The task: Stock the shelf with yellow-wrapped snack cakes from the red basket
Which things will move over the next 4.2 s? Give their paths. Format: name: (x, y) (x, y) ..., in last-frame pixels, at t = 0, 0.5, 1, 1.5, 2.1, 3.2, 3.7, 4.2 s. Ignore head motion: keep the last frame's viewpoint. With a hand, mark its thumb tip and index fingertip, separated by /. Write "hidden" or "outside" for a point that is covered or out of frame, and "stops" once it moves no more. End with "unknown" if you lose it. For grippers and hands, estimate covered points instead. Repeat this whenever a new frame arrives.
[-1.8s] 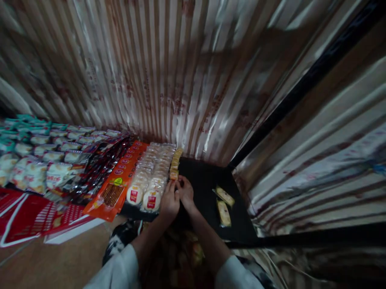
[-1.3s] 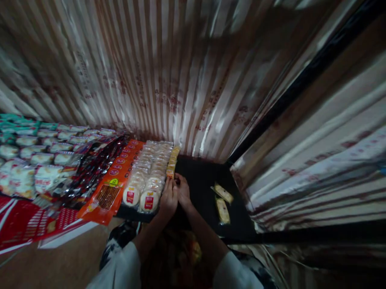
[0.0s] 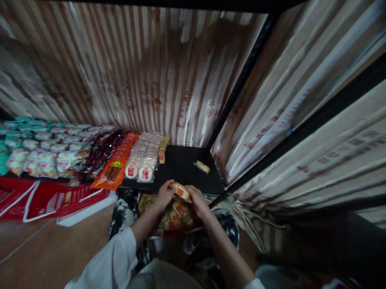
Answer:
yellow-wrapped snack cake: (180, 191) (170, 183) (167, 170) (163, 160) stops
yellow-wrapped snack cake: (203, 167) (203, 167) (203, 167) (203, 167) (203, 167) (172, 184) (168, 181) (164, 168)
left hand: (175, 188)/(175, 181) (164, 181)/(165, 177) (162, 173)/(163, 163) (165, 169)/(164, 163) (164, 169)/(164, 163) (169, 183)/(167, 176) (164, 182)/(164, 175) (160, 179)/(162, 172)
right hand: (186, 186)/(183, 189) (176, 184)/(177, 178) (168, 172)/(169, 168) (164, 161)/(165, 157) (166, 164)/(167, 158) (177, 183)/(175, 185) (167, 183)/(167, 177) (165, 169)/(166, 166)

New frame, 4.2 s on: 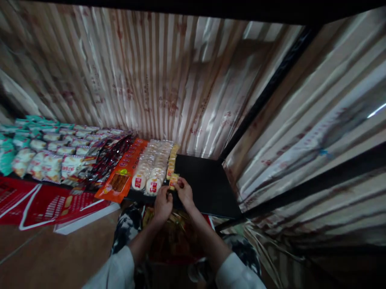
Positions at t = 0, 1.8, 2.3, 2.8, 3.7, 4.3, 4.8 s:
yellow-wrapped snack cake: hidden hidden (167, 224) (177, 216) (177, 191) (169, 184) (168, 185)
right hand: (175, 183)/(176, 179) (165, 224)/(161, 217) (171, 229)/(168, 220) (189, 222)/(189, 213) (178, 193)/(178, 187) (172, 186)/(173, 176) (173, 188)/(175, 180)

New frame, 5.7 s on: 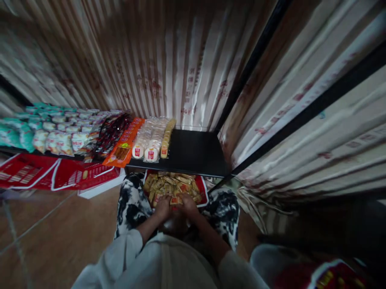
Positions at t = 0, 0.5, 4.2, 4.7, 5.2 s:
yellow-wrapped snack cake: (176, 200) (180, 189) (178, 125) stops
left hand: (170, 205)/(172, 197) (176, 195)/(173, 190) (166, 187)/(168, 182) unknown
right hand: (178, 204)/(176, 195) (182, 192)/(185, 179) (169, 179)/(164, 175) (167, 177)/(163, 175) (169, 180)/(165, 175)

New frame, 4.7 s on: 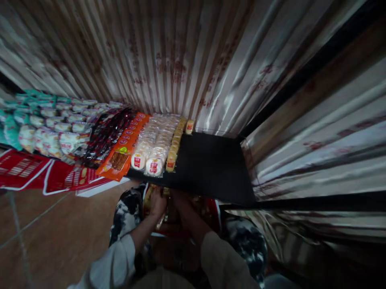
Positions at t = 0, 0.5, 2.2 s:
right hand: (172, 191)/(166, 188) (173, 197)/(169, 189) (198, 220)/(196, 209)

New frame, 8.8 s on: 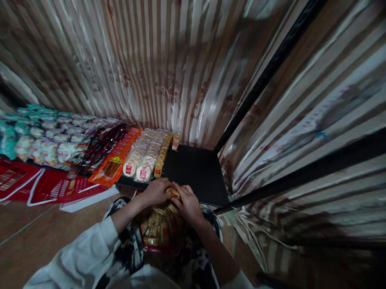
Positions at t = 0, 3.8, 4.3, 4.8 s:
yellow-wrapped snack cake: (174, 193) (172, 146) stops
right hand: (174, 198)/(172, 182) (166, 204)/(163, 199) (164, 206)/(161, 201) (159, 211)/(158, 207)

